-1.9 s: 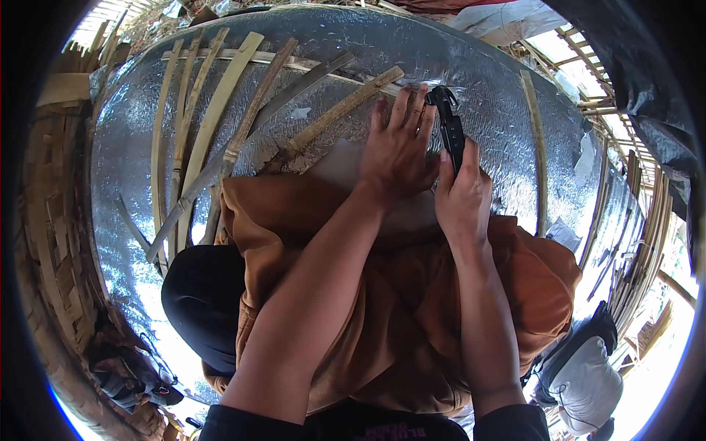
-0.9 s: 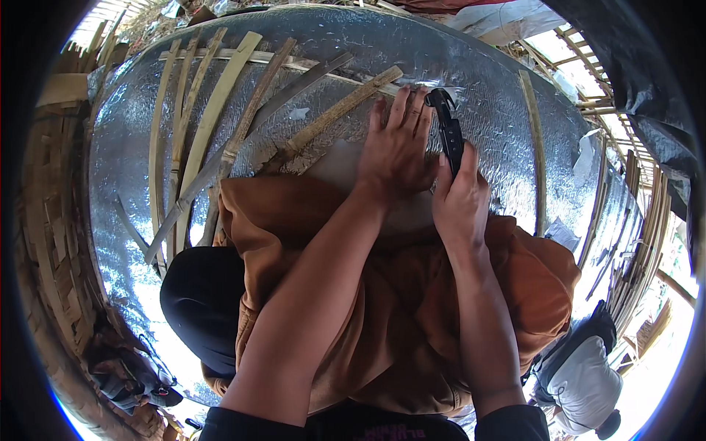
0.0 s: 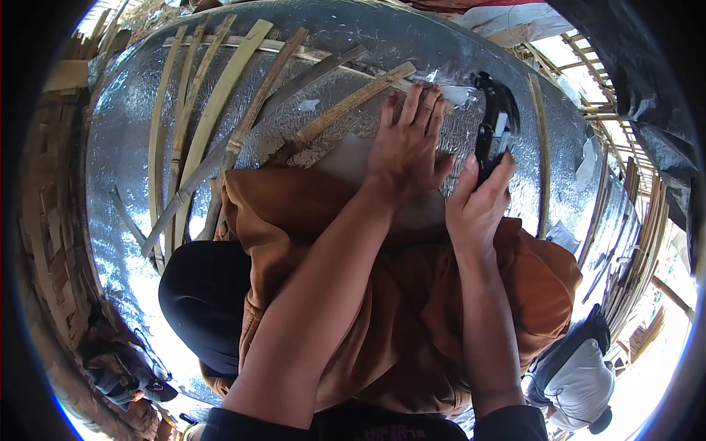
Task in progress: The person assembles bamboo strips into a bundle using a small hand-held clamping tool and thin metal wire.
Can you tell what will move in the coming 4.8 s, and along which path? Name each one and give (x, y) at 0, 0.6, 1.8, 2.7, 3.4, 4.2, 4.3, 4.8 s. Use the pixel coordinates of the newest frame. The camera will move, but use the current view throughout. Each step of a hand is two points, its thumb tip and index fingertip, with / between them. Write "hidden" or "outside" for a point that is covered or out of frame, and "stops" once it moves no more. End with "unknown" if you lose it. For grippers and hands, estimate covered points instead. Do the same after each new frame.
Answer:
black multi-tool hammer: (493, 123) (457, 128) (479, 122) (491, 124) (465, 123) (464, 122) (479, 121) (476, 124)
right hand: (470, 157)/(496, 138) (456, 160)/(476, 143) (454, 161)/(475, 144) (467, 156)/(491, 142) (457, 151)/(463, 149) (456, 152)/(468, 144) (465, 152)/(480, 140) (463, 156)/(481, 141)

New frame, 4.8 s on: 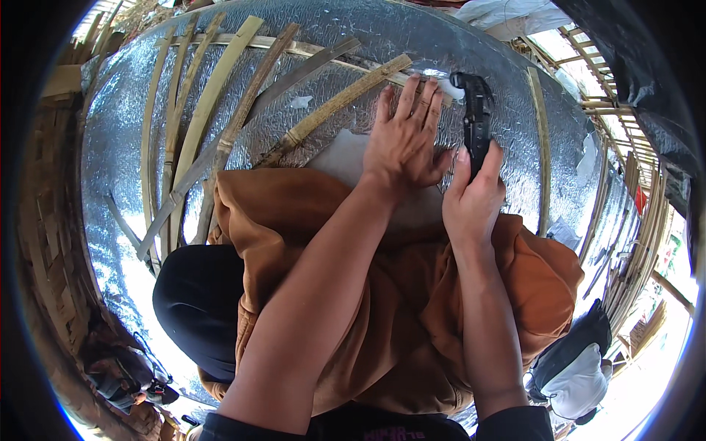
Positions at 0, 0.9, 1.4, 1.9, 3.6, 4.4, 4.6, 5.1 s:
black multi-tool hammer: (477, 117) (462, 121) (471, 116) (484, 115) (493, 115) (466, 116) (465, 115) (459, 113)
right hand: (463, 151)/(482, 135) (454, 152)/(471, 138) (463, 145)/(480, 133) (459, 146)/(478, 134) (468, 146)/(486, 136) (455, 142)/(466, 136) stops

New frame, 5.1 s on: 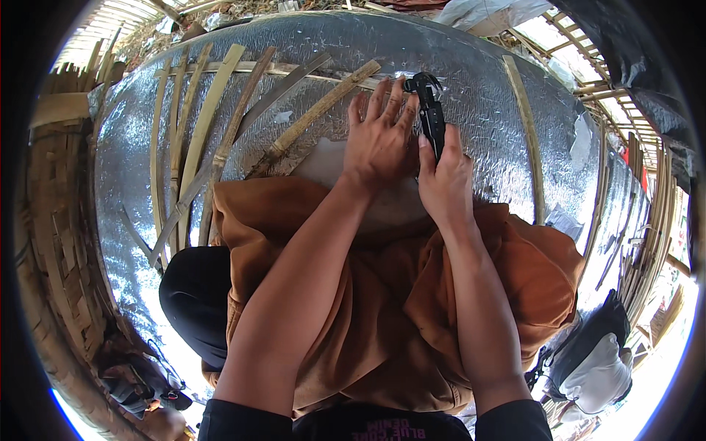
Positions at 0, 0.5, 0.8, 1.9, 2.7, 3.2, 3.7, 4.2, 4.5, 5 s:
black multi-tool hammer: (430, 110) (435, 106) (445, 106) (461, 95) (457, 90) (455, 84) (461, 84) (462, 84) (459, 86) (439, 83)
small thin metal nail: hidden hidden hidden (342, 80) (378, 91) (390, 95) (397, 91) (396, 88) (399, 88) (401, 84)
left hand: (414, 135)/(410, 94) (400, 110)/(398, 82) (358, 75)/(357, 69) (361, 84)/(355, 60) (369, 107)/(367, 102) (383, 87)/(382, 81) (389, 85)/(383, 80) (391, 85)/(383, 79) (394, 84)/(385, 80) (398, 87)/(391, 83)
right hand: (424, 139)/(436, 131) (426, 131)/(438, 129) (437, 124)/(437, 127) (461, 97)/(449, 96) (458, 107)/(457, 114) (450, 93)/(443, 110) (455, 92)/(449, 109) (459, 92)/(450, 110) (459, 97)/(451, 109) (439, 107)/(450, 106)

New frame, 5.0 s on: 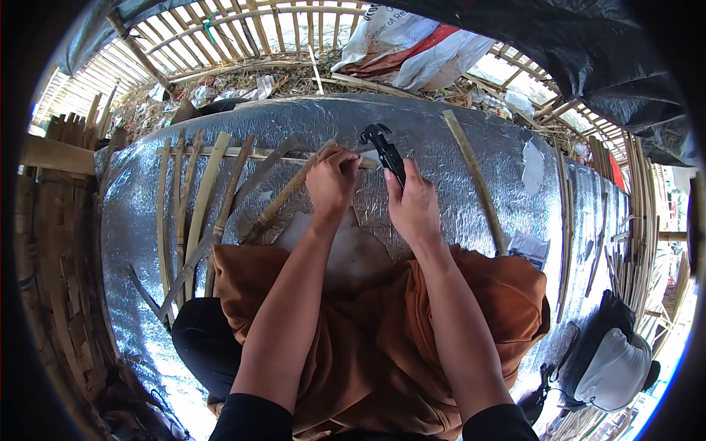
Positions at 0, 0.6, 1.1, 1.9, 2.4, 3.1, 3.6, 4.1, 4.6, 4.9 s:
black multi-tool hammer: (387, 152) (388, 162) (387, 158) (393, 156) (387, 163) (376, 173) stops
right hand: (389, 172)/(400, 169) (389, 182)/(399, 167) (387, 184)/(403, 158) (382, 190)/(401, 165) (379, 197)/(395, 168) stops

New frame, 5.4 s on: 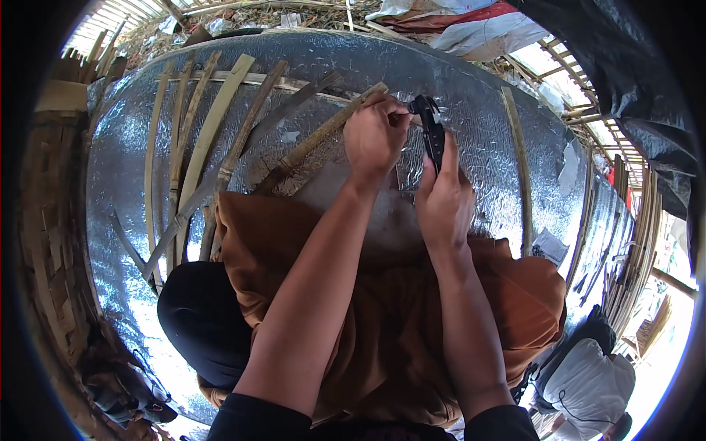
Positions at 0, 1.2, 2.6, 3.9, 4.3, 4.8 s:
black multi-tool hammer: (431, 128) (448, 120) (439, 128) (449, 121) (444, 118) (439, 121)
left hand: (408, 115)/(402, 110) (410, 114)/(403, 111) (411, 113)/(406, 106) (412, 116)/(405, 91) (407, 110)/(399, 92) (406, 105)/(402, 96)
right hand: (427, 162)/(450, 131) (437, 153)/(460, 127) (434, 151)/(446, 137) (442, 142)/(453, 130) (438, 141)/(450, 126) (433, 143)/(446, 127)

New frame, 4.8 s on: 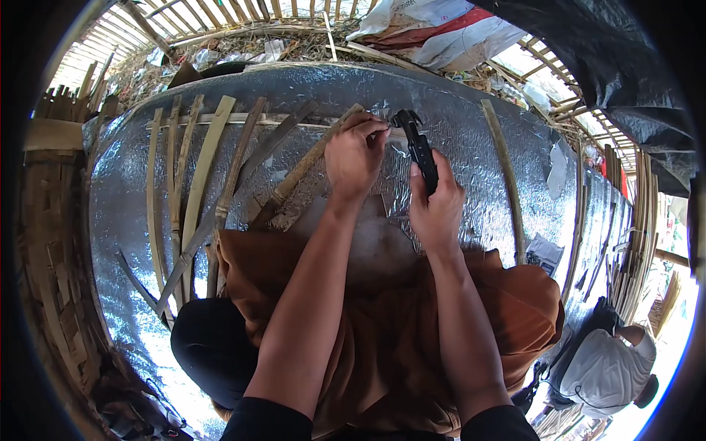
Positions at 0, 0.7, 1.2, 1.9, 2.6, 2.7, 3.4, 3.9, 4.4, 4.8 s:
black multi-tool hammer: (418, 147) (412, 143) (419, 139) (421, 141) (412, 141) (412, 146) (413, 139) (412, 138) (407, 140) (405, 142)
left hand: (386, 133)/(382, 124) (385, 131)/(382, 128) (386, 131)/(383, 127) (388, 132)/(386, 129) (387, 132)/(383, 128) (388, 132)/(384, 127) (387, 130)/(383, 128) (382, 138)/(376, 124) (384, 156)/(376, 128) (386, 161)/(370, 128)
right hand: (414, 170)/(426, 152) (411, 167)/(424, 147) (414, 165)/(433, 139) (414, 168)/(435, 139) (414, 168)/(437, 139) (410, 174)/(427, 146) (408, 167)/(429, 139) (410, 166)/(424, 139) stops

